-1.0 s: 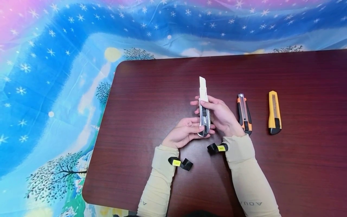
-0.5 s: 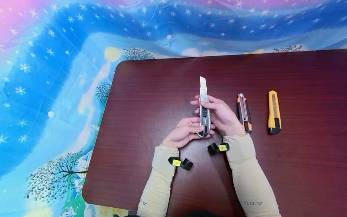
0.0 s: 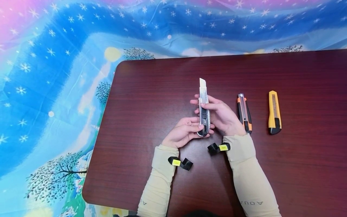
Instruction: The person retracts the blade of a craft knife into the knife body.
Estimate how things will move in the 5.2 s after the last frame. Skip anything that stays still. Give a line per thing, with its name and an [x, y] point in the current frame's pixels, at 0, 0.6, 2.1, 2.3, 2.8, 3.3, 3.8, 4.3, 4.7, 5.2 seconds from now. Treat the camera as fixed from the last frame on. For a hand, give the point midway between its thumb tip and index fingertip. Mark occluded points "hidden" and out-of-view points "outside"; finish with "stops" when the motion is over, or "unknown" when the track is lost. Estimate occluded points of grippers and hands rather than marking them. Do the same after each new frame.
silver craft knife: [204, 112] [204, 112] [202, 111] [202, 110] [201, 110] [200, 109] [200, 109] stops
left hand: [209, 125] [208, 124] [205, 120] [204, 120] [203, 119] stops

